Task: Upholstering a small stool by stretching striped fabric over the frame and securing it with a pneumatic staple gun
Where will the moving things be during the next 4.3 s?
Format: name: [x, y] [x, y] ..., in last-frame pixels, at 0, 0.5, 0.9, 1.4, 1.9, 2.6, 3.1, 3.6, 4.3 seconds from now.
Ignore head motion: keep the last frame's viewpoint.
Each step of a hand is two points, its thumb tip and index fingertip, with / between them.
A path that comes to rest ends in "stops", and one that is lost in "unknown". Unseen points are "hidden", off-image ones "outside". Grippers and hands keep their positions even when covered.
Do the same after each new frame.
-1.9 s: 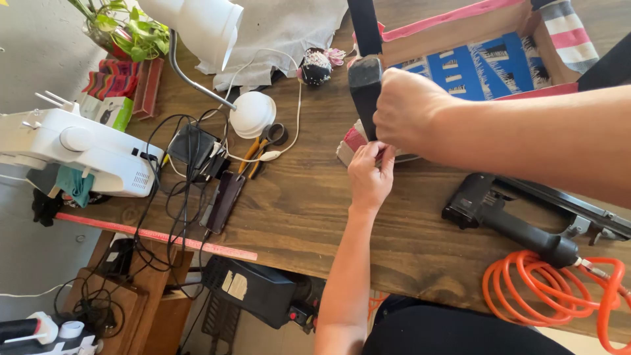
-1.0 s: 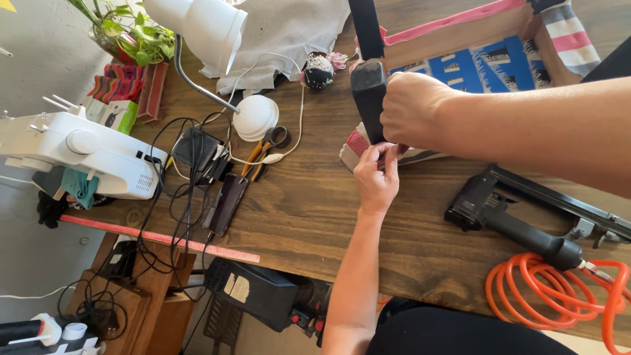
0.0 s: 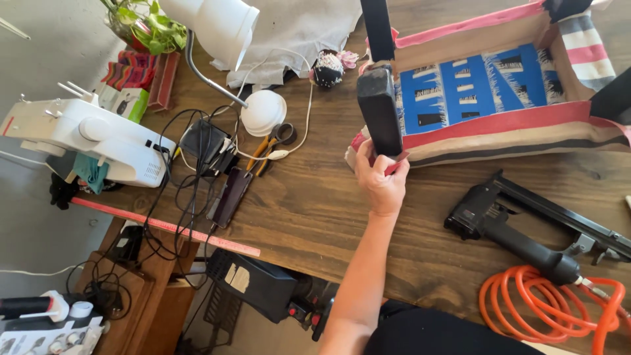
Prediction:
black pneumatic staple gun: [521, 222] [521, 222] [521, 222] [521, 222] [521, 222] [521, 222] [521, 222] [521, 222] [469, 229]
silver scissors: [628, 203] outside stops
coiled orange air hose: [542, 306] [542, 306] [542, 306] [542, 306] [542, 306] [542, 306] [542, 306] [542, 306] [491, 331]
left hand: [402, 154]/[391, 165] [402, 155]/[356, 125] [410, 162]/[384, 131] [411, 146]/[370, 128] [463, 195]/[458, 170] [399, 157]/[390, 147] [420, 126]/[424, 121] [412, 133]/[419, 121] [426, 127]/[433, 121]
right hand: [577, 215]/[573, 191] [408, 141]/[407, 139] [407, 138]/[408, 135] [437, 148]/[434, 134] [461, 160]/[439, 141] [503, 156]/[516, 129] [504, 155]/[514, 122] [506, 162]/[511, 117] [490, 232]/[522, 268]

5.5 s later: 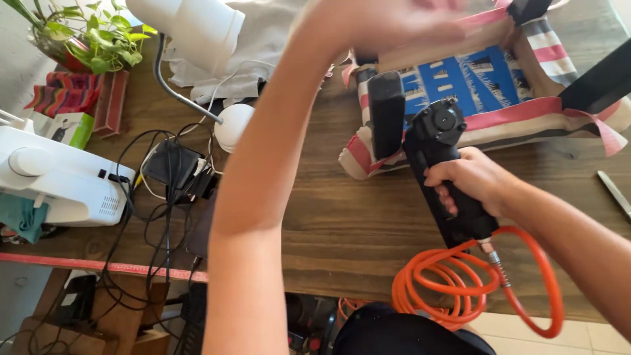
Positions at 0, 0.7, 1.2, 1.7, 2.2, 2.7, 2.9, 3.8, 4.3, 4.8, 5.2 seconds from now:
small stool with black legs and striped fabric: [463, 84] [463, 84] [459, 79] [463, 78] [459, 75] [451, 81] [452, 79] [457, 86] [461, 81] [455, 89] [450, 95]
black pneumatic staple gun: [442, 163] [458, 163] outside [569, 222] [578, 211] [543, 209] [540, 205] [525, 218] stops
coiled orange air hose: [449, 284] [450, 286] [547, 297] [554, 289] [559, 291] [549, 289] [550, 292] [525, 282] stops
left hand: [444, 49]/[439, 20] [406, 58]/[426, 38] [551, 113]/[546, 102] [550, 99]/[535, 112] [532, 103]/[527, 113] [529, 106]/[503, 125] [529, 106]/[493, 112] [497, 136]/[470, 125] [496, 142]/[488, 116] [394, 202]/[341, 178] [389, 175]/[355, 146]
right hand: [428, 180]/[434, 181] [445, 184]/[454, 178] [606, 235]/[621, 255] [541, 245]/[563, 200] [565, 236]/[577, 228] [527, 232]/[552, 199] [517, 226]/[547, 192] [498, 147]/[509, 108] [502, 142]/[511, 101] [584, 120]/[583, 140] [568, 86]/[581, 130]

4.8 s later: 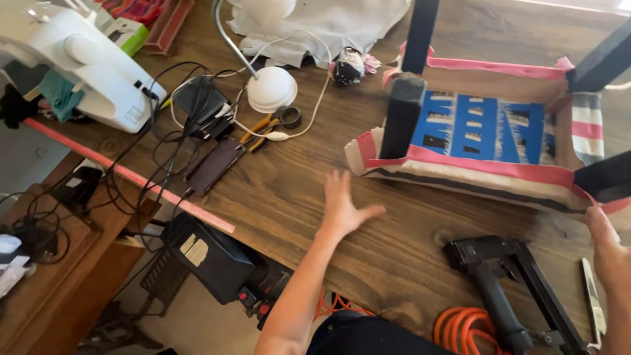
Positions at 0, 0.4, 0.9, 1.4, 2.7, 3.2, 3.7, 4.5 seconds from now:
small stool with black legs and striped fabric: [483, 128] [476, 133] [506, 135] [531, 124] [556, 72] [514, 99] [492, 94] [511, 101]
left hand: [384, 210]/[346, 171] [390, 184]/[370, 146] [400, 148]/[396, 105] [400, 151]/[411, 103] outside/[422, 25] [373, 55]/[384, 76] [396, 171]/[379, 155] [436, 235]/[412, 198]
right hand: [596, 207]/[587, 225] [594, 168]/[589, 215] unknown

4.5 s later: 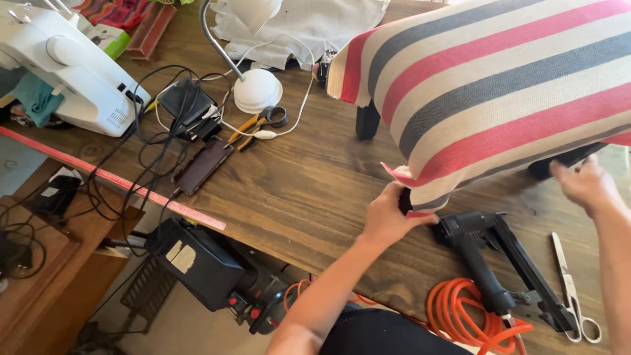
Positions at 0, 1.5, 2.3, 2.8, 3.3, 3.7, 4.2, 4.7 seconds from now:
small stool with black legs and striped fabric: [493, 94] [477, 98] [491, 97] [472, 84] [443, 41] [392, 60] [402, 68] [401, 60]
left hand: [434, 219]/[408, 187] [401, 192]/[401, 178] [375, 127]/[361, 116] [350, 108]/[340, 96] [309, 45]/[322, 16] [288, 55]/[277, 67] outside outside
right hand: [552, 164]/[577, 166] [458, 193]/[448, 201] [386, 169]/[415, 186] [404, 185]/[426, 166] [569, 55]/[515, 61] [508, 33]/[468, 88] outside outside

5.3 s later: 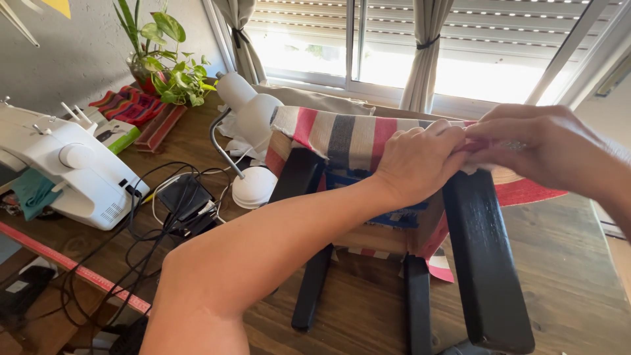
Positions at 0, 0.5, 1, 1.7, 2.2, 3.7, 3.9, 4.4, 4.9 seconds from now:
left hand: [468, 151]/[458, 145] [449, 163]/[448, 158] [452, 151]/[443, 160] [432, 157]/[439, 147] [439, 174]/[445, 150] [441, 187]/[474, 158] [443, 180]/[473, 160] [442, 175]/[479, 161] [443, 182]/[466, 175]
right hand: [475, 161]/[463, 139] [459, 162]/[460, 142] [457, 156]/[453, 156] [481, 160]/[454, 157] [477, 146]/[471, 153] [493, 179]/[487, 177] [493, 180]/[491, 176] [510, 185]/[484, 163] [507, 193]/[493, 167]

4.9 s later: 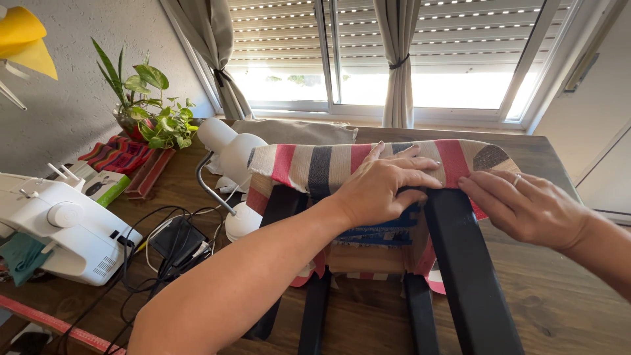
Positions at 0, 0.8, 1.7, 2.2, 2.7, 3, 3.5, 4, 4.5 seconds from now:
left hand: [422, 199]/[442, 190] [434, 202]/[455, 187] [455, 219]/[466, 187] [455, 218]/[466, 188] [454, 219]/[469, 186] [455, 217]/[471, 185] [431, 209]/[447, 158] [444, 189]/[436, 188] [442, 180]/[441, 187]
right hand: [482, 203]/[465, 180] [473, 201]/[467, 184] [480, 170]/[492, 135] [463, 146]/[456, 134] [453, 155]/[450, 149] [474, 186]/[464, 181] [480, 192]/[473, 182] [482, 194]/[454, 174] [486, 191]/[465, 176]

